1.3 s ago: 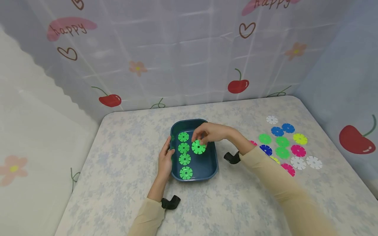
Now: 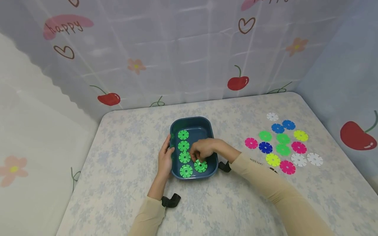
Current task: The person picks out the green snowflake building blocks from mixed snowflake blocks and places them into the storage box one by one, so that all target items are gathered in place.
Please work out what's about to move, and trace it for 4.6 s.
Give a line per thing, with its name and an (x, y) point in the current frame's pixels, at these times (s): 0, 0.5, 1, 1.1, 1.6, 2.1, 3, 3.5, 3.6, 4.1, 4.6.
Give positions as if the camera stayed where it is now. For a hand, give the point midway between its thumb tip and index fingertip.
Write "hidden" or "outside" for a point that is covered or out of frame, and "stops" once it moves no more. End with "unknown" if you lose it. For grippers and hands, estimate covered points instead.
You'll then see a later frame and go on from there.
right hand: (200, 163) (201, 164) (202, 165) (202, 165) (202, 165) (199, 156) (266, 130) (266, 134) (265, 134) (266, 135) (269, 130)

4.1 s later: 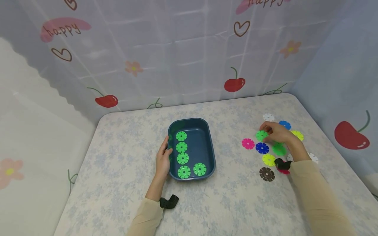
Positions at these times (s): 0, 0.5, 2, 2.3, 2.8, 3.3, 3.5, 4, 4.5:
green snowflake block: (262, 135) (264, 134) (194, 145) (194, 148) (195, 154) (196, 155) stops
right hand: (262, 136) (266, 131) (193, 143) (193, 146) (194, 151) (195, 152) (196, 153) (196, 153) (193, 149)

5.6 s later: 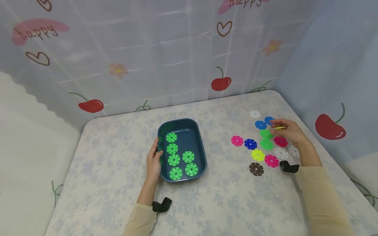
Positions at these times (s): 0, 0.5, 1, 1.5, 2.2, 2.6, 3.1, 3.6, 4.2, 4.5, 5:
green snowflake block: (266, 134) (266, 134) (266, 134) (266, 133) (267, 130) (250, 117) (202, 115) (180, 136) (183, 141) (184, 144) (186, 145)
right hand: (271, 126) (269, 133) (268, 134) (268, 133) (271, 128) (255, 113) (204, 111) (179, 133) (182, 138) (184, 141) (186, 141)

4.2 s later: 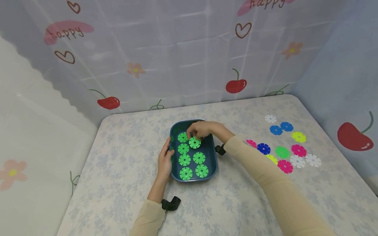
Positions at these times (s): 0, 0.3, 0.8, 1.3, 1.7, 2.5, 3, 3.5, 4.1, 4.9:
right hand: (194, 139) (195, 142) (198, 142) (199, 143) (198, 142) (213, 130) (250, 126) (280, 132) (285, 148) (284, 152)

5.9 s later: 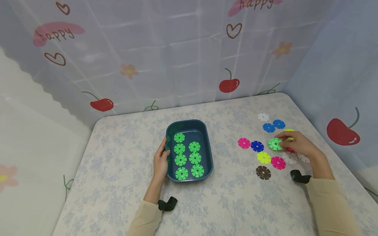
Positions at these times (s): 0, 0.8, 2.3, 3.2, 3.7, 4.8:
green snowflake block: (275, 144) (239, 119) (192, 131) (190, 133) (192, 136) (192, 136)
right hand: (278, 141) (241, 115) (192, 126) (190, 128) (192, 130) (194, 129)

